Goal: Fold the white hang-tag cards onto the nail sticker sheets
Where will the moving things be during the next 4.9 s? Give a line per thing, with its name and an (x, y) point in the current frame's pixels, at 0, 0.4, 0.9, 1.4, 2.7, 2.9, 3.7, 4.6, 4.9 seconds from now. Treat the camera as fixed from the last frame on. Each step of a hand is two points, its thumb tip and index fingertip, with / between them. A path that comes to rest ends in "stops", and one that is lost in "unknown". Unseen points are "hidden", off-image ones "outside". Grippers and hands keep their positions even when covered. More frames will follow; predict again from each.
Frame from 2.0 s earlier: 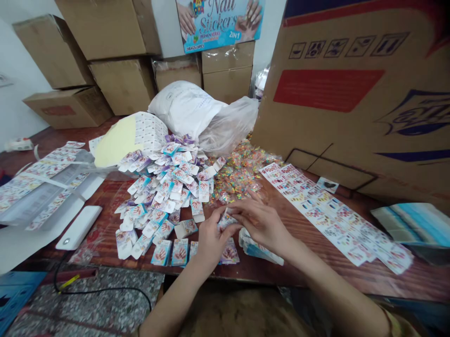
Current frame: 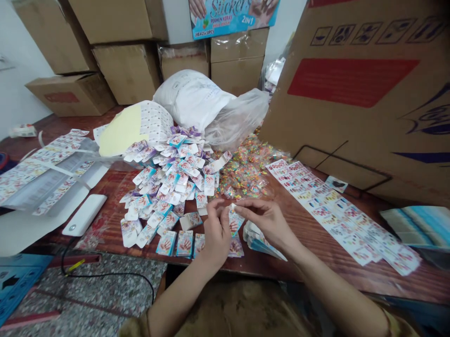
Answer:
small nail sticker box: (235, 219) (235, 227) (184, 230) (168, 241) (163, 239) stops
small nail sticker box: (191, 221) (191, 221) (188, 222) (186, 223) (225, 213) (226, 214) (227, 216) (230, 200) (226, 212)
nail sticker strip: hidden hidden hidden hidden (314, 199) (315, 200) (310, 197) (268, 194) (258, 197)
left hand: (225, 208)/(224, 203) (227, 210)/(226, 205) (179, 219)/(184, 216) (160, 233)/(164, 225) (247, 219)/(237, 220) (249, 221)/(239, 223) (249, 223)/(238, 227) (260, 200)/(249, 197) (247, 205)/(243, 206)
right hand: (235, 209)/(234, 206) (239, 217)/(234, 216) (231, 219)/(227, 210) (197, 223)/(181, 214) (303, 199)/(311, 196) (303, 198)/(311, 195) (301, 195)/(310, 191) (281, 194)/(283, 191) (254, 204)/(250, 199)

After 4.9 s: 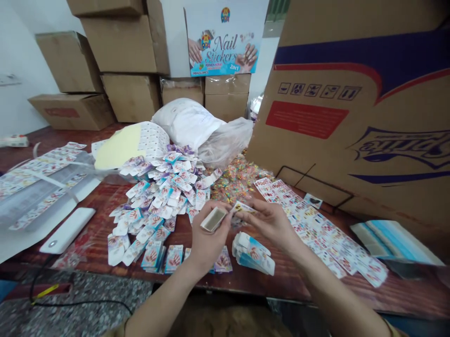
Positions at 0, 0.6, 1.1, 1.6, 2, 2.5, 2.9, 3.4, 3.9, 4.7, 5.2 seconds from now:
small nail sticker box: (214, 220) (203, 217) (203, 221) (206, 221) (223, 244) (207, 229) (219, 229) (222, 233) (216, 231) (218, 233) (217, 239)
nail sticker strip: (241, 209) (230, 219) (228, 223) (236, 214) (231, 241) hidden hidden hidden hidden hidden hidden
left hand: (232, 215)/(228, 216) (226, 222)/(218, 220) (224, 227)/(217, 225) (220, 223)/(215, 224) (230, 251)/(225, 252) (209, 225)/(208, 224) (222, 225)/(224, 229) (219, 226)/(226, 226) (212, 222)/(213, 217) (211, 223)/(214, 226) (209, 225)/(208, 218)
right hand: (238, 214)/(235, 211) (229, 221)/(222, 217) (231, 220)/(223, 215) (236, 217)/(230, 219) (231, 245)/(223, 244) (246, 219)/(247, 219) (241, 215)/(240, 217) (229, 229)/(218, 229) (224, 226)/(214, 205) (219, 225)/(213, 223) (218, 228)/(217, 226)

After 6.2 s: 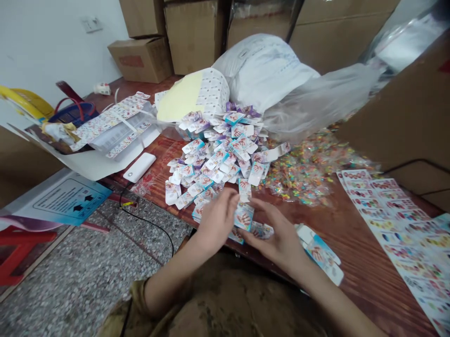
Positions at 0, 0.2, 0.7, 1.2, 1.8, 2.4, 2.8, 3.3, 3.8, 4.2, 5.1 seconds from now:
small nail sticker box: (243, 216) (198, 189) hidden hidden hidden (225, 216) stops
small nail sticker box: (245, 190) (245, 190) (245, 183) (261, 202) (277, 195) (291, 195) (312, 188) (314, 204) (302, 204) (296, 204) (284, 197)
nail sticker strip: hidden hidden hidden hidden (401, 225) outside (363, 224) (361, 224) (340, 229) (332, 222) (337, 210)
left hand: (235, 195)/(237, 195) (206, 182)/(205, 181) (230, 194)/(238, 190) (265, 201)/(267, 195) (306, 208)/(291, 210) (335, 215)/(320, 207) (363, 206)/(339, 195) (365, 223)/(330, 206) (347, 223)/(315, 207) (335, 223)/(308, 206) (298, 207)/(288, 193)
right hand: (241, 229)/(245, 201) (222, 228)/(222, 204) (244, 192)/(248, 185) (346, 205)/(349, 203) (382, 224)/(402, 225) outside (395, 218)/(431, 194) (386, 198)/(367, 191) (370, 210)/(354, 203) (342, 219)/(327, 210) (344, 211)/(328, 208)

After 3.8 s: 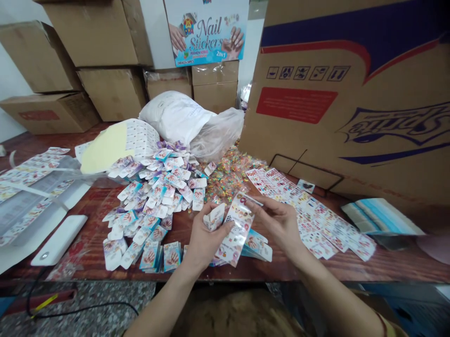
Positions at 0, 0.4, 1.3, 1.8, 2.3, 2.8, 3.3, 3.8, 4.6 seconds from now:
small nail sticker box: (214, 217) (213, 219) (210, 214) (216, 222) (216, 225) (212, 223) (217, 224) (212, 224) (217, 233)
nail sticker strip: (238, 226) (235, 222) (237, 211) (231, 217) hidden hidden hidden hidden hidden
small wrapped candy: hidden hidden hidden hidden hidden (234, 198) (222, 220) hidden hidden
left hand: (237, 221)/(223, 216) (234, 223)/(220, 216) (219, 219)/(214, 210) (216, 229)/(217, 212) (218, 231)/(215, 215) (215, 228)/(211, 213) (218, 231)/(216, 214) (226, 231)/(214, 215) (216, 223)/(212, 222)
right hand: (246, 206)/(240, 203) (239, 217)/(233, 214) (237, 212)/(235, 211) (231, 218)/(229, 217) (240, 199)/(234, 197) (235, 200)/(233, 202) (223, 219)/(223, 221) (223, 228)/(214, 226) (222, 225)/(220, 226)

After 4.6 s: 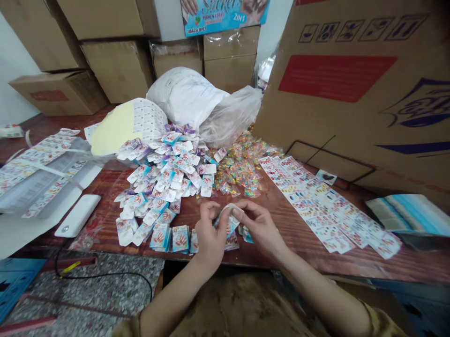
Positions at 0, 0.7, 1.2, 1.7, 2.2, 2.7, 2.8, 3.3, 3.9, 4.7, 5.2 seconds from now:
small nail sticker box: (229, 220) (229, 226) (218, 215) (195, 217) (202, 232) hidden hidden hidden hidden hidden hidden
small nail sticker box: (207, 185) (207, 185) (207, 185) (207, 185) (207, 185) (207, 185) (205, 188) (218, 200) (222, 202) (239, 199) (245, 208)
nail sticker strip: hidden hidden hidden hidden hidden hidden hidden hidden (296, 195) (298, 179) (271, 192)
left hand: (226, 210)/(222, 208) (221, 212)/(220, 206) (214, 202)/(216, 200) (193, 208)/(193, 208) (213, 222)/(215, 222) (212, 222)/(213, 224) (210, 218)/(211, 219) (219, 203)/(215, 183) (237, 205)/(227, 194) (264, 204)/(249, 199) (268, 207)/(254, 210)
right hand: (233, 212)/(230, 213) (234, 218)/(230, 215) (214, 236)/(212, 202) (226, 255)/(212, 220) (232, 248)/(220, 220) (221, 200)/(218, 192) (210, 198)/(204, 187) (225, 192)/(220, 192) (284, 196)/(297, 192) (300, 185)/(306, 171) (276, 208)/(270, 188)

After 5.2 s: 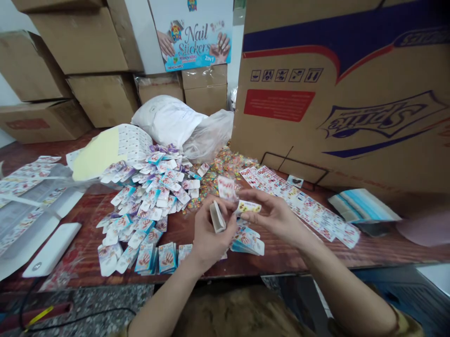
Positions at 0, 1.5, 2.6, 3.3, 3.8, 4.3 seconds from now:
small nail sticker box: (217, 217) (207, 219) (216, 227) (209, 226) (212, 231) (210, 234)
nail sticker strip: (238, 200) (235, 223) hidden hidden hidden hidden
small wrapped candy: hidden hidden (221, 200) (218, 217) hidden hidden
left hand: (236, 214)/(225, 218) (227, 220)/(216, 221) (223, 231)/(213, 221) (215, 228)/(206, 221) (225, 234)/(214, 222) (225, 236)/(213, 225)
right hand: (242, 213)/(239, 197) (234, 224)/(227, 217) (221, 204)/(220, 204) (220, 213)/(219, 208) (219, 223)/(212, 206) (220, 227)/(212, 210)

